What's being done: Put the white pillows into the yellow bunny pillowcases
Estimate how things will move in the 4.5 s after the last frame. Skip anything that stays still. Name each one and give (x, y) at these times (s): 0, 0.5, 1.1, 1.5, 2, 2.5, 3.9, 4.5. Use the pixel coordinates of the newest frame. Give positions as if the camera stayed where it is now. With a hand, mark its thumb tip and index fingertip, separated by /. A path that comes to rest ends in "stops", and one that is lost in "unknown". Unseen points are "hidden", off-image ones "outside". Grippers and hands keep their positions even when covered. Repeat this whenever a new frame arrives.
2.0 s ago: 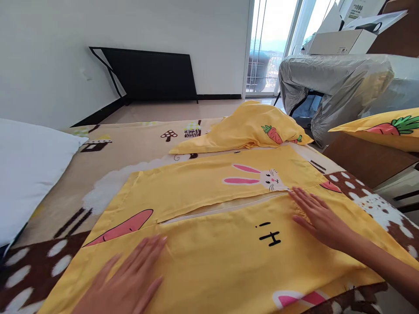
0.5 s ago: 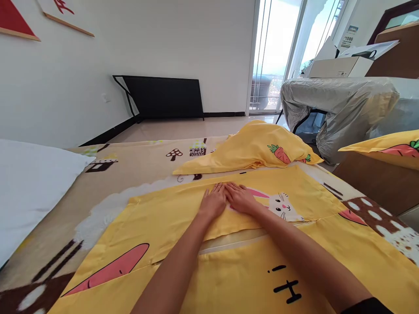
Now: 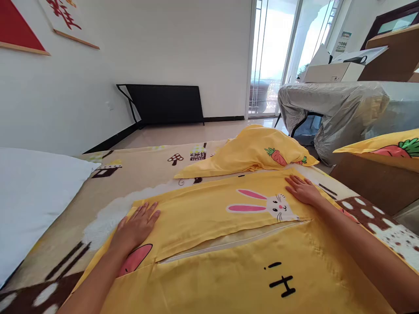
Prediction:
yellow bunny pillowcase: (226, 244) (226, 244) (226, 244) (230, 244) (230, 245) (230, 243) (230, 243) (246, 234)
left hand: (156, 214)/(155, 204) (214, 214)/(216, 201) (224, 239)/(228, 219) (221, 228)/(222, 232) (218, 225)/(216, 233) (218, 227)/(214, 238) (206, 227)/(204, 234) (234, 240)/(243, 223)
right hand: (287, 187)/(286, 179) (238, 208)/(238, 193) (238, 237)/(230, 216) (240, 230)/(239, 233) (244, 218)/(243, 223) (245, 217)/(245, 224) (261, 214)/(253, 215) (244, 257)/(240, 251)

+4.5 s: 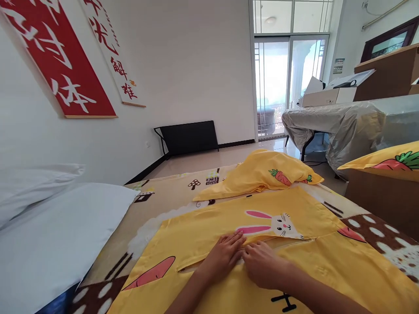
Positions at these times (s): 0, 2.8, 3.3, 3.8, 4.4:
yellow bunny pillowcase: (252, 249) (257, 276) stops
white pillow with navy band: (33, 188) (265, 171) (344, 184) (344, 163) (332, 171)
left hand: (241, 253)/(249, 238) (136, 207)/(151, 223) (289, 278)/(290, 294) (260, 254)/(249, 252) (245, 203)/(239, 211)
right hand: (249, 268)/(247, 264) (324, 191)/(284, 168) unknown

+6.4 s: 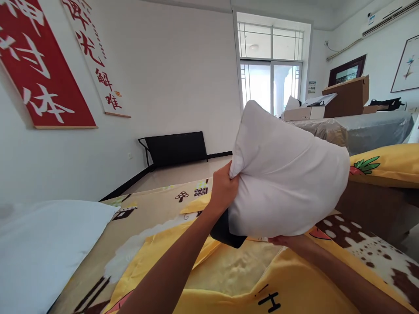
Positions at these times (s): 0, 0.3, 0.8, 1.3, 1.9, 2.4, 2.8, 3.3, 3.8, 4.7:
yellow bunny pillowcase: (245, 283) (245, 283) (245, 283) (237, 299) outside outside stops
white pillow with navy band: (285, 179) (280, 182) (269, 212) (268, 207) (287, 194) (293, 193) (333, 191) (304, 237) (291, 230) (299, 230)
left hand: (236, 176)/(240, 177) (238, 182)/(245, 180) (220, 214)/(218, 215) unknown

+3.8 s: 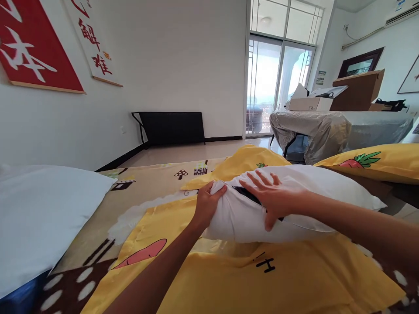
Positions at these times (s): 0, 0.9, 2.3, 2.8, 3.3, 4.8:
yellow bunny pillowcase: (239, 266) (239, 266) (221, 305) (227, 305) (226, 299) (206, 286)
white pillow with navy band: (295, 205) (302, 205) hidden hidden (320, 210) (321, 226)
left hand: (228, 186)/(221, 192) (218, 207)/(214, 207) (204, 227)/(203, 225) (202, 202)/(200, 204) (195, 206)/(200, 204) (190, 204)/(190, 206)
right hand: (264, 228)/(240, 179) (261, 207)/(256, 203) unknown

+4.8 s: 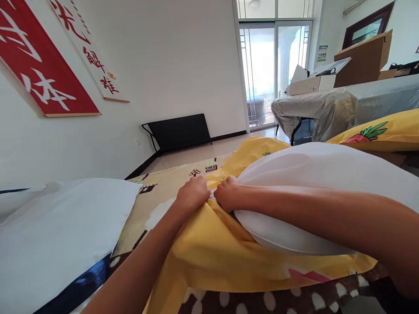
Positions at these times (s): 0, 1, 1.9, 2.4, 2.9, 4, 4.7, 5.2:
yellow bunny pillowcase: (226, 249) (194, 257) (197, 210) (202, 184) (205, 192) (226, 197) (224, 197) (224, 194)
white pillow with navy band: (321, 196) (299, 224) (303, 218) (303, 205) (306, 208) (309, 212) (308, 213) (305, 212)
left hand: (204, 191)/(205, 193) (204, 208)/(203, 214) (262, 177)/(264, 174) (233, 157)/(236, 154) (253, 171)/(255, 169) unknown
right hand: (224, 208)/(219, 200) (226, 199)/(218, 185) (236, 185)/(234, 187) (247, 168)/(244, 171) (251, 195)/(240, 189) (229, 147)/(244, 154) (225, 160)/(244, 161) (240, 147)/(256, 147)

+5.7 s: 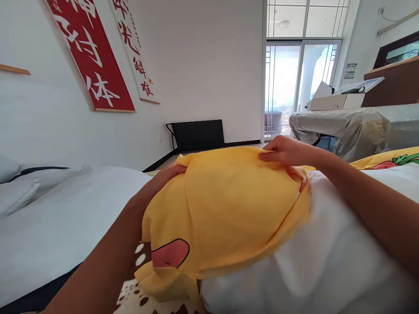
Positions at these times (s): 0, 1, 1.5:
yellow bunny pillowcase: (226, 214) (217, 220) (207, 216)
white pillow with navy band: (321, 244) (302, 241) (296, 238)
left hand: (190, 171)/(191, 173) (208, 163)/(212, 168) (162, 191)/(167, 185)
right hand: (262, 158)/(281, 159) (208, 176)/(213, 178) (210, 170)/(223, 175)

